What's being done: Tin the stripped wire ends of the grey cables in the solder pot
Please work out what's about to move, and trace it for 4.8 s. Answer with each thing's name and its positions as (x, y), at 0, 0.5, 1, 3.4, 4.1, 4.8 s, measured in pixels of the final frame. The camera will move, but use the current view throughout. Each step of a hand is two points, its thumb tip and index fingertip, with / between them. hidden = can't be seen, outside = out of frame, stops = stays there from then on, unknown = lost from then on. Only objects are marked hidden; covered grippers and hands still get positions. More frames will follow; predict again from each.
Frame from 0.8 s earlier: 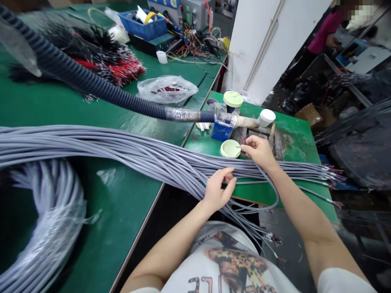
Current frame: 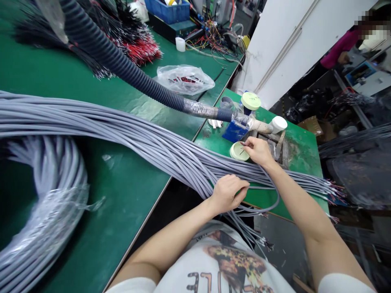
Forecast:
grey cable with stripped wire ends: (277, 194) (289, 183) (285, 182) (291, 183) (289, 228) (286, 227)
right hand: (245, 148)/(246, 148) (274, 145)/(278, 146) (273, 147)/(276, 147) (276, 147)/(281, 148) (277, 193)/(272, 183) (271, 201)/(263, 194)

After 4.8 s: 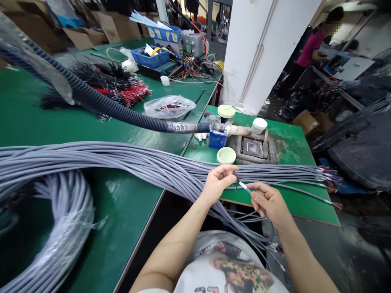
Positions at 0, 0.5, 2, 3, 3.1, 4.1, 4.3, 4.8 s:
grey cable with stripped wire ends: (266, 213) (264, 212) (261, 212) (277, 175) (279, 162) (272, 146) (281, 144) (281, 146)
left hand: (236, 176)/(237, 170) (237, 176)/(240, 175) (240, 176)/(237, 179) (232, 180)/(234, 178) (222, 182)/(224, 180) stops
right hand: (252, 192)/(246, 188) (258, 189)/(253, 183) (256, 187)/(254, 185) (253, 162)/(247, 157) (248, 148)/(244, 145) (241, 138)/(239, 139) (258, 135)/(255, 134) (262, 135)/(260, 134)

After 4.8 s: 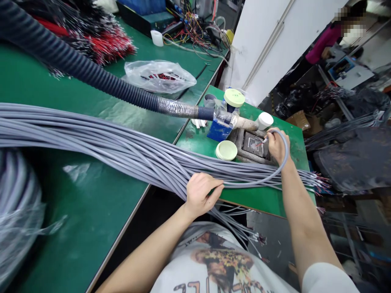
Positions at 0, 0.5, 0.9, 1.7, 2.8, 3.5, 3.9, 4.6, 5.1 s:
grey cable with stripped wire ends: (287, 150) (298, 155) (301, 214) (286, 231) hidden hidden hidden hidden hidden
grey cable with stripped wire ends: (306, 205) (306, 205) (306, 205) (306, 205) (306, 205) (346, 229) (295, 240) (300, 258) (290, 255)
left hand: (221, 186)/(223, 184) (220, 186)/(223, 183) (247, 188)/(253, 188) (261, 193)/(262, 201) (260, 198)/(258, 192) (279, 196)/(277, 181) (280, 203)/(276, 204) (268, 212)/(269, 208) (266, 202)/(262, 200)
right hand: (269, 134)/(266, 133) (276, 138)/(271, 137) (286, 199)/(286, 193) (273, 218)/(274, 212) (269, 236)/(263, 226) (329, 220)/(316, 212) (276, 238)/(269, 242) (274, 218)/(262, 229) (267, 216)/(257, 225)

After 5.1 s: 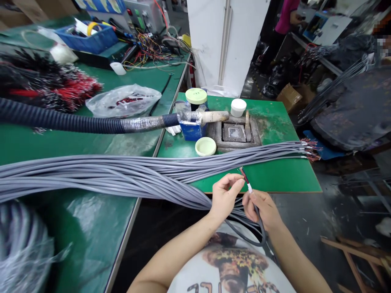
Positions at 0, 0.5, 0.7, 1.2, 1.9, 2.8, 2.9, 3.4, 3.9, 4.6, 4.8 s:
grey cable with stripped wire ends: (260, 220) (256, 215) (256, 215) (256, 218) (256, 211) (258, 219) (256, 218) (239, 199) (241, 175) (250, 161) (260, 160)
left hand: (243, 180)/(243, 180) (242, 178)/(240, 175) (243, 179)/(241, 174) (242, 179)/(239, 181) (241, 179)/(239, 178) (244, 191)/(248, 189) (246, 192)/(247, 189) (229, 174)/(226, 170) (214, 183)/(217, 178) stops
right hand: (251, 193)/(245, 205) (248, 191)/(242, 203) (248, 191)/(242, 203) (248, 190)/(242, 202) (243, 191)/(239, 201) (249, 183)/(247, 197) (247, 184)/(245, 190) (232, 163)/(235, 172) (210, 141)/(214, 145) (227, 130)/(230, 134) (240, 126)/(242, 131)

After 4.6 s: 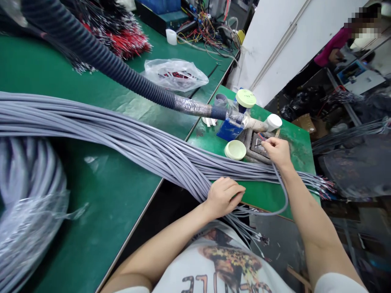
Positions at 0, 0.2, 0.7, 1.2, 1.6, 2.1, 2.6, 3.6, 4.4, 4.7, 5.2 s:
grey cable with stripped wire ends: (282, 184) (286, 185) (283, 183) (283, 183) (287, 184) (276, 190) (288, 181) (289, 208) (281, 232) (276, 232) (272, 241)
left hand: (241, 193)/(245, 191) (241, 193)/(245, 191) (241, 194)/(245, 192) (242, 194)/(245, 192) (242, 194)/(245, 192) (242, 194)/(245, 192) (242, 194)/(245, 192) (244, 193)/(247, 192) (274, 201)/(276, 201) (273, 201)/(274, 195) (273, 216)/(270, 212)
right hand: (263, 144)/(263, 148) (272, 144)/(271, 148) (270, 145)/(269, 150) (268, 146)/(268, 150) (267, 144)/(267, 150) (243, 148)/(245, 153) (271, 144)/(271, 148) (276, 168)/(276, 174) (279, 201)/(276, 186) (277, 205)/(274, 190) (278, 197)/(273, 203)

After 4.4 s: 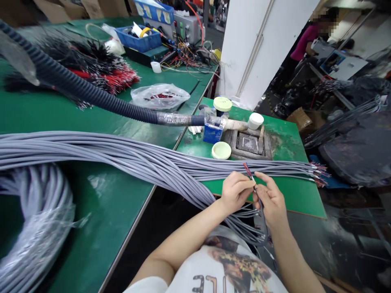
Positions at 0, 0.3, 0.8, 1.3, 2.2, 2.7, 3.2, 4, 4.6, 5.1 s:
grey cable with stripped wire ends: (262, 215) (260, 217) (255, 225) (248, 214) (273, 148) (268, 142) (286, 139) (282, 143) (294, 160) (295, 175)
left hand: (253, 188)/(254, 187) (253, 188)/(257, 184) (255, 202)/(255, 200) (241, 188)/(243, 188) (215, 180)/(217, 177) stops
right hand: (258, 187)/(257, 174) (258, 191)/(256, 179) (255, 182)/(253, 190) (256, 187)/(251, 183) (239, 141)/(235, 141) (234, 138)/(231, 140) (261, 131)/(258, 133) (261, 133)/(259, 135) (279, 154)/(275, 153) (282, 171)/(278, 169)

